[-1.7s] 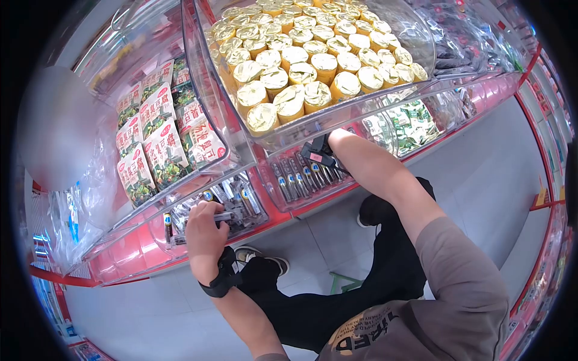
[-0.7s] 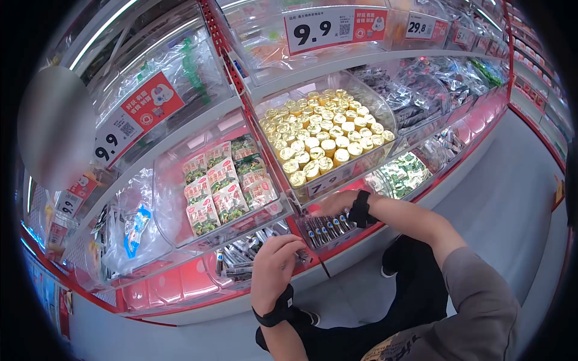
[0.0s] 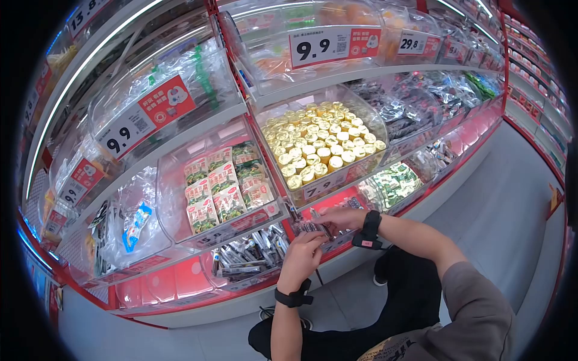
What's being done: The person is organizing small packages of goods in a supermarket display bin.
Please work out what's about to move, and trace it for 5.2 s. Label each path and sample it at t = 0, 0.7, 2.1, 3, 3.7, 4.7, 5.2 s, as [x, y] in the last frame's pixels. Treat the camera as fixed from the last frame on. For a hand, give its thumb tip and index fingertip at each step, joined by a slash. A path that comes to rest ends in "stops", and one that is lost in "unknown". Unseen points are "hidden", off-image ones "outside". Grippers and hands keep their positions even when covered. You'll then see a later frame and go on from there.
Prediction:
clear plastic display bin: [332, 219] [332, 219] [332, 219] [332, 219] [336, 217] [346, 226] [346, 227]
dark wrapped snack stick: [311, 227] [312, 220] hidden [325, 215] stops
left hand: [319, 247]/[326, 240] [311, 245]/[312, 241] [263, 266]/[258, 257] [335, 255]/[340, 262] [318, 242]/[330, 248] [330, 264]/[341, 270] [328, 267]/[326, 264]
right hand: [314, 221]/[318, 229] [306, 210]/[308, 216] [326, 210]/[333, 203] [393, 198]/[392, 204] [371, 214]/[368, 220] [386, 231]/[387, 229] [386, 232]/[388, 229]

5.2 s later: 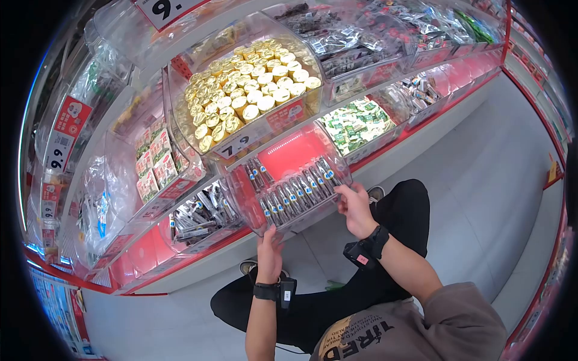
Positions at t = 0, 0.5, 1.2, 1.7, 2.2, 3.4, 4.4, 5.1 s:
clear plastic display bin: [289, 181] [290, 182] [290, 183] [289, 185] [293, 193] stops
dark wrapped snack stick: hidden hidden hidden hidden hidden [205, 203] [311, 165] [312, 148]
left hand: [270, 228]/[272, 222] [264, 230]/[261, 222] [264, 237]/[261, 223] [260, 235]/[250, 215] [264, 241]/[253, 225] [201, 214]/[203, 219] [318, 186]/[309, 191] [316, 151]/[309, 159]
right hand: [336, 187]/[345, 182] [365, 161]/[362, 156] [441, 114]/[416, 112] [343, 89]/[343, 96] [332, 101]/[334, 108] [327, 120]/[334, 122] [317, 136]/[312, 116] [350, 106]/[347, 95]

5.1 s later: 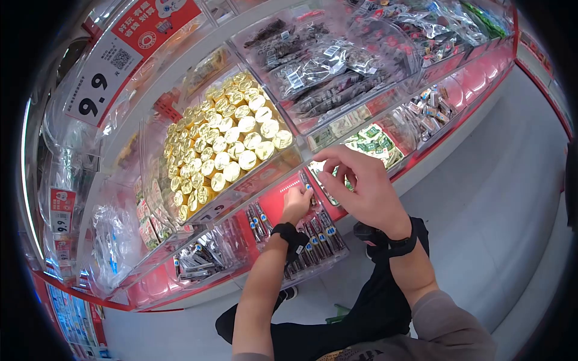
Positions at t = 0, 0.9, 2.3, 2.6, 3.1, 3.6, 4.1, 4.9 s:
dark wrapped snack stick: hidden hidden [199, 259] [222, 275] [256, 251] [268, 242] [260, 215] [264, 213]
left hand: [312, 189]/[306, 197] [221, 264]/[219, 264] [196, 273]/[194, 272] [220, 299]/[213, 294] [246, 282]/[235, 273] [221, 251]/[211, 240] [211, 245]/[210, 241] [214, 253]/[199, 245]
right hand: [323, 178]/[321, 159] [288, 219]/[287, 215] [267, 255]/[269, 251] [252, 287]/[242, 271] [271, 272]/[273, 262] [278, 261]/[277, 254] [265, 227]/[263, 218] [267, 224]/[279, 217]

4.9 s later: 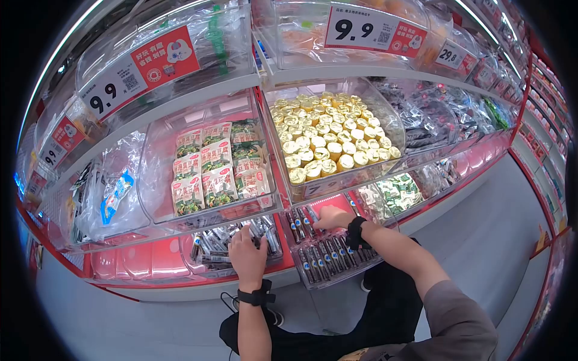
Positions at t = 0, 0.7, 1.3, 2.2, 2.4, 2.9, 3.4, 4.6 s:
left hand: [262, 239]/[248, 226] [264, 239]/[249, 226] [264, 238]/[250, 226] [263, 239]/[248, 227] [264, 241]/[248, 228] [264, 241]/[248, 228] [261, 241]/[247, 235] [285, 255]/[281, 247]
right hand: [316, 227]/[325, 224] [316, 227]/[323, 226] [312, 224]/[321, 228] [309, 226]/[315, 222] [305, 226]/[297, 207] [307, 229]/[293, 209] [306, 231]/[296, 211] [302, 237]/[313, 242]

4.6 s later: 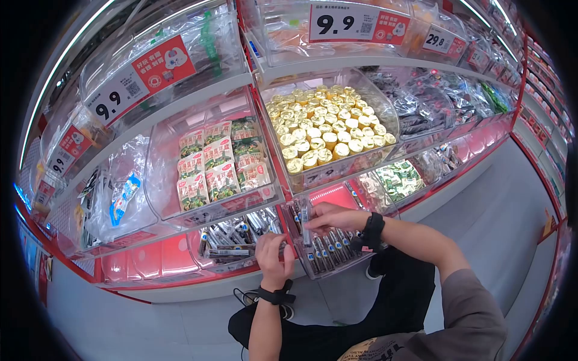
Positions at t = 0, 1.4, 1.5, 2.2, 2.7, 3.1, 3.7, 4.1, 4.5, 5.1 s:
dark wrapped snack stick: [305, 222] [319, 207] [319, 208] [320, 208] hidden hidden hidden hidden [318, 207] [318, 207]
dark wrapped snack stick: hidden hidden hidden [262, 232] [253, 237] [296, 224] [306, 230] [312, 225] [325, 200] [325, 205]
left hand: [288, 244]/[284, 236] [273, 237]/[267, 228] [273, 237]/[266, 229] [267, 233]/[263, 232] [255, 232]/[251, 233] [287, 247]/[284, 246] [315, 253]/[320, 252] [301, 242]/[306, 236] [278, 236]/[272, 226] [280, 238]/[272, 234]
right hand: [304, 226]/[315, 231] [321, 215]/[325, 208] [320, 212]/[321, 201] [323, 212]/[323, 201] [309, 219]/[318, 218] [310, 228]/[310, 234] [305, 230]/[320, 239] [309, 221]/[321, 225] [329, 202]/[332, 200] [331, 206]/[333, 213]

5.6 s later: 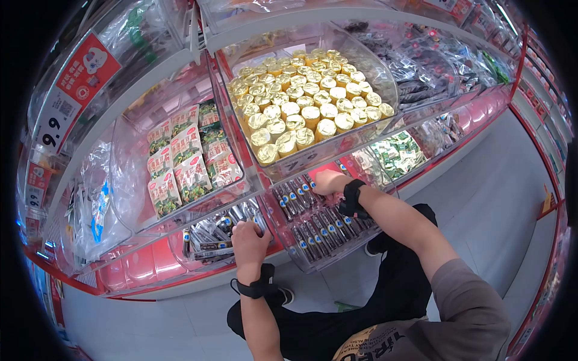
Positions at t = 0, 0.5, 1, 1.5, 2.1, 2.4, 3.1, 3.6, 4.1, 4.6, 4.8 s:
dark wrapped snack stick: hidden [236, 216] [240, 222] [240, 229] [271, 228] [270, 221] [321, 199] [319, 181] stops
left hand: [265, 233]/[256, 231] [257, 225]/[244, 217] [241, 227]/[236, 222] [229, 241]/[230, 233] [274, 253]/[272, 236] [272, 252]/[276, 241] [249, 227]/[255, 232] [250, 227]/[255, 233] [252, 227]/[254, 232] [266, 231]/[259, 215] [264, 229]/[256, 214]
right hand: [319, 190]/[326, 195] [319, 190]/[324, 191] [318, 190]/[325, 192] [308, 190]/[318, 182] [271, 242]/[269, 232] [265, 234]/[273, 230] [307, 202]/[318, 196] [308, 176]/[318, 180] [319, 179]/[323, 180] [321, 178]/[321, 174] [316, 182]/[321, 176]

